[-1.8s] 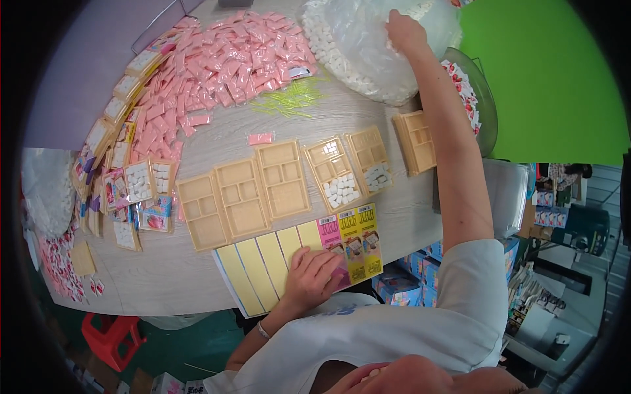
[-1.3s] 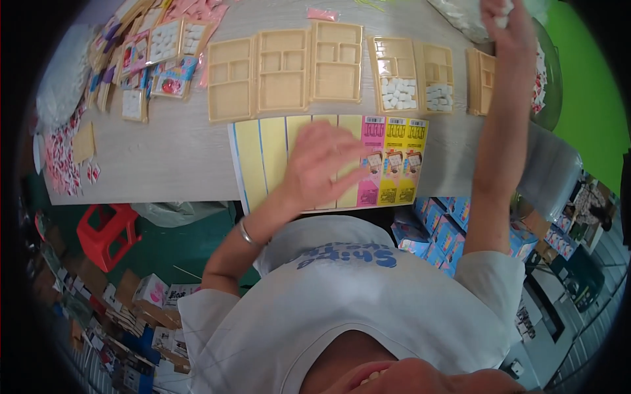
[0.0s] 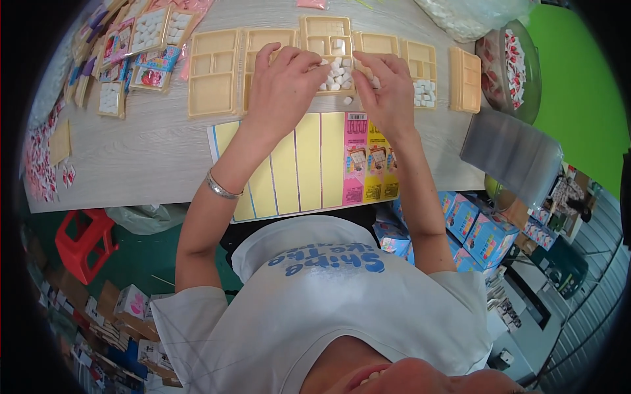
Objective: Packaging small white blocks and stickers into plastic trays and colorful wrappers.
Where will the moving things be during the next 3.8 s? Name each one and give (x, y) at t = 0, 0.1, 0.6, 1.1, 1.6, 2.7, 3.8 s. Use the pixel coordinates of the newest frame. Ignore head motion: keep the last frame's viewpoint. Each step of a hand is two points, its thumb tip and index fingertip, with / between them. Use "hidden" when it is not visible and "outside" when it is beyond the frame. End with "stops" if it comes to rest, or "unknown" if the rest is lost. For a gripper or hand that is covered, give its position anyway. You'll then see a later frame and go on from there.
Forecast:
left hand: (317, 83)/(325, 64) (321, 85)/(328, 63) (347, 121)/(338, 68) (321, 88)/(321, 48) (323, 88)/(321, 46) (329, 107)/(329, 61) (343, 110)/(344, 57)
right hand: (360, 70)/(356, 58) (356, 69)/(354, 58) (339, 43)/(343, 39) (350, 52)/(350, 50) (340, 43)/(346, 41) (346, 82)/(346, 71) (444, 60)/(445, 46)

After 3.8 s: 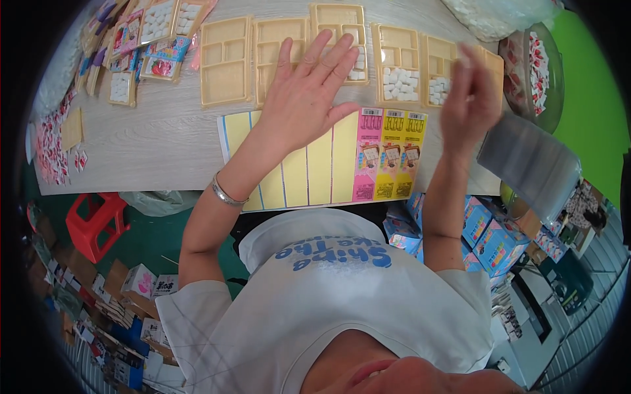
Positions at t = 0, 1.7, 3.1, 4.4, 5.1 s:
handful of white blocks: hidden (323, 46) (295, 68) stops
left hand: (355, 107)/(358, 53) (296, 93)/(286, 50) (264, 71)/(263, 64) (274, 75)/(274, 65) (277, 88)/(274, 55)
right hand: (462, 61)/(464, 46) (338, 2)/(329, 11) (302, 73)/(307, 62) (328, 23)/(313, 17) (295, 75)/(297, 68)

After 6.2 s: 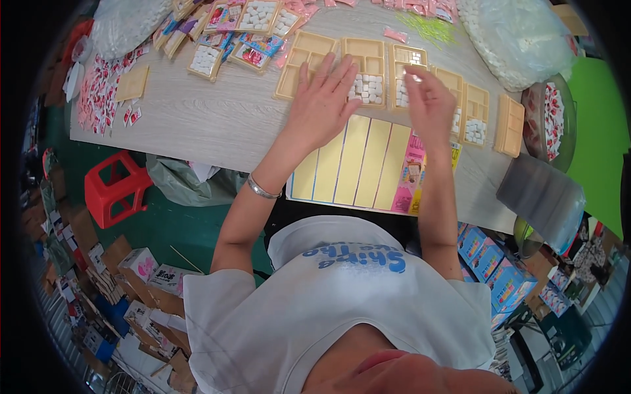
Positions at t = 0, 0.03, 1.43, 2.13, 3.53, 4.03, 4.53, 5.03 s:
handful of white blocks: (367, 89) (368, 89) (367, 82) (380, 86) stops
handful of white blocks: hidden hidden hidden hidden hidden (532, 45) (345, 68) (331, 91)
left hand: (358, 101)/(354, 66) (363, 105)/(359, 67) (356, 95)/(359, 84) (376, 107)/(373, 74) (327, 109)/(324, 103) (325, 111)/(322, 106) (333, 104)/(317, 69) (335, 111)/(317, 75)
right hand: (407, 79)/(403, 71) (425, 75)/(422, 66) (369, 83)/(372, 72) (450, 59)/(446, 45) (526, 28)/(534, 31) (537, 32)/(531, 26) (335, 51)/(330, 55) (349, 51)/(341, 60)

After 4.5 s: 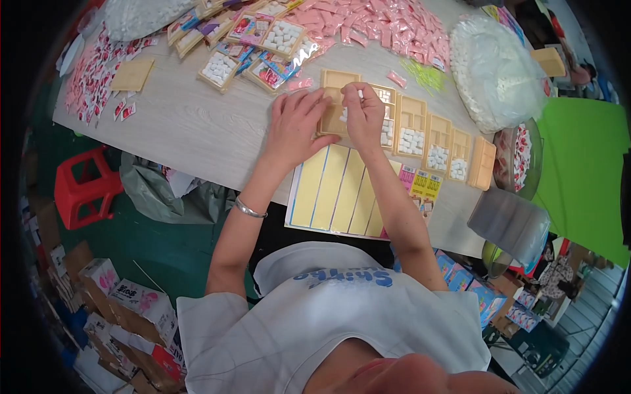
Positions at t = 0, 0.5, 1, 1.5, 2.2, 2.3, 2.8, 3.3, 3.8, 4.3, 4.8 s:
handful of white blocks: (353, 104) (337, 124) (337, 125) (340, 127) (334, 126) (332, 127) (330, 126) (327, 125) (324, 123) (335, 126) (332, 121)
few white blocks: hidden hidden hidden hidden hidden hidden (519, 122) (337, 119) (333, 122) hidden hidden
left hand: (335, 136)/(328, 101) (336, 142)/(326, 106) (330, 128)/(324, 106) (342, 169)/(339, 121) (330, 135)/(328, 124) (332, 134)/(329, 125) (314, 141)/(312, 134) (320, 135)/(317, 129) (321, 131)/(320, 125) (328, 133)/(330, 123) (319, 129)/(324, 120)
right hand: (348, 87)/(341, 90) (361, 90)/(352, 96) (363, 94)/(349, 102) (530, 92)/(526, 88) (504, 81)/(506, 77) (504, 82)/(507, 80) (523, 103)/(517, 91) (339, 124)/(340, 114) (338, 130)/(334, 112) (361, 133)/(357, 123) (337, 137)/(340, 128)

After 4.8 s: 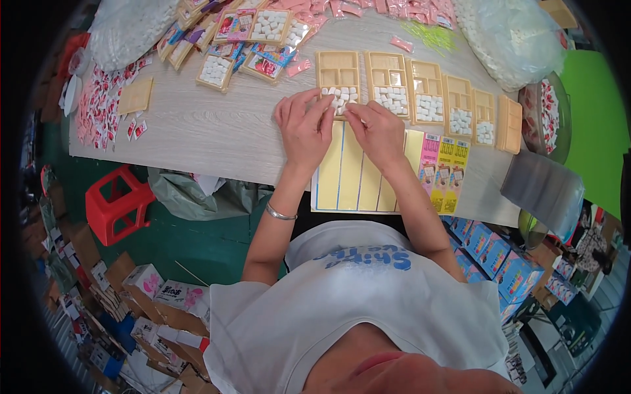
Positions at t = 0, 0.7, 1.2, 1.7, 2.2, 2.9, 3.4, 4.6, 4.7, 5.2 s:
handful of white blocks: (340, 99) (347, 98) (338, 104) (340, 103) (357, 105) stops
bunch of thin green sticks: hidden hidden hidden hidden hidden hidden (415, 30) (439, 49) (437, 48) (467, 49)
left hand: (329, 110)/(332, 99) (347, 132)/(342, 94) (343, 126)/(329, 85) (347, 128)/(326, 85) (363, 131)/(357, 84) (367, 143)/(362, 92) (341, 94)/(341, 68) (342, 93)/(339, 72) stops
right hand: (349, 114)/(350, 105) (356, 122)/(353, 113) (343, 101)/(339, 85) (353, 102)/(351, 95) (386, 99)/(382, 89) (511, 19)/(517, 16) (398, 44)/(406, 46) (443, 55)/(444, 49) (441, 53)/(442, 50) (466, 55)/(468, 56)

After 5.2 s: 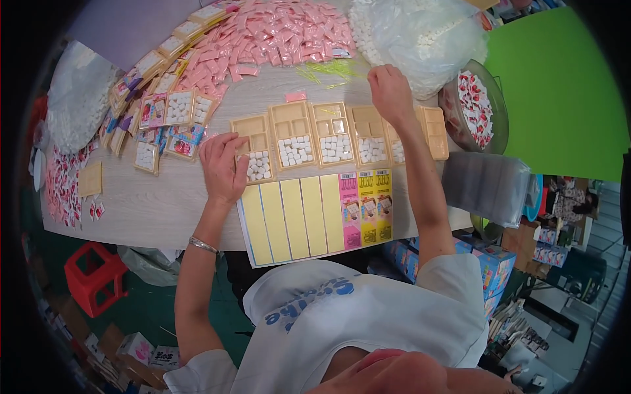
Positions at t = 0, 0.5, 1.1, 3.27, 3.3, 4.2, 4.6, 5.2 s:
small pink packet: (296, 97) (296, 97) (296, 97) hidden hidden (247, 129) (253, 125) hidden
small pink packet: hidden hidden hidden hidden hidden hidden (249, 68) (289, 115)
bunch of thin green sticks: (368, 73) (334, 86) hidden hidden hidden hidden hidden hidden
left hand: (247, 156)/(243, 141) (245, 159)/(242, 142) (238, 155)/(242, 139) (246, 151)/(235, 131) (248, 152)/(238, 131) (256, 158)/(240, 132) (269, 162)/(250, 130) (283, 152)/(260, 124)
right hand: (368, 80)/(371, 80) (343, 87)/(344, 84) (402, 111)/(404, 111) (269, 101)/(270, 98) (280, 94)/(281, 91) (261, 115)/(264, 112) (255, 71)/(260, 69) (301, 112)/(296, 107)

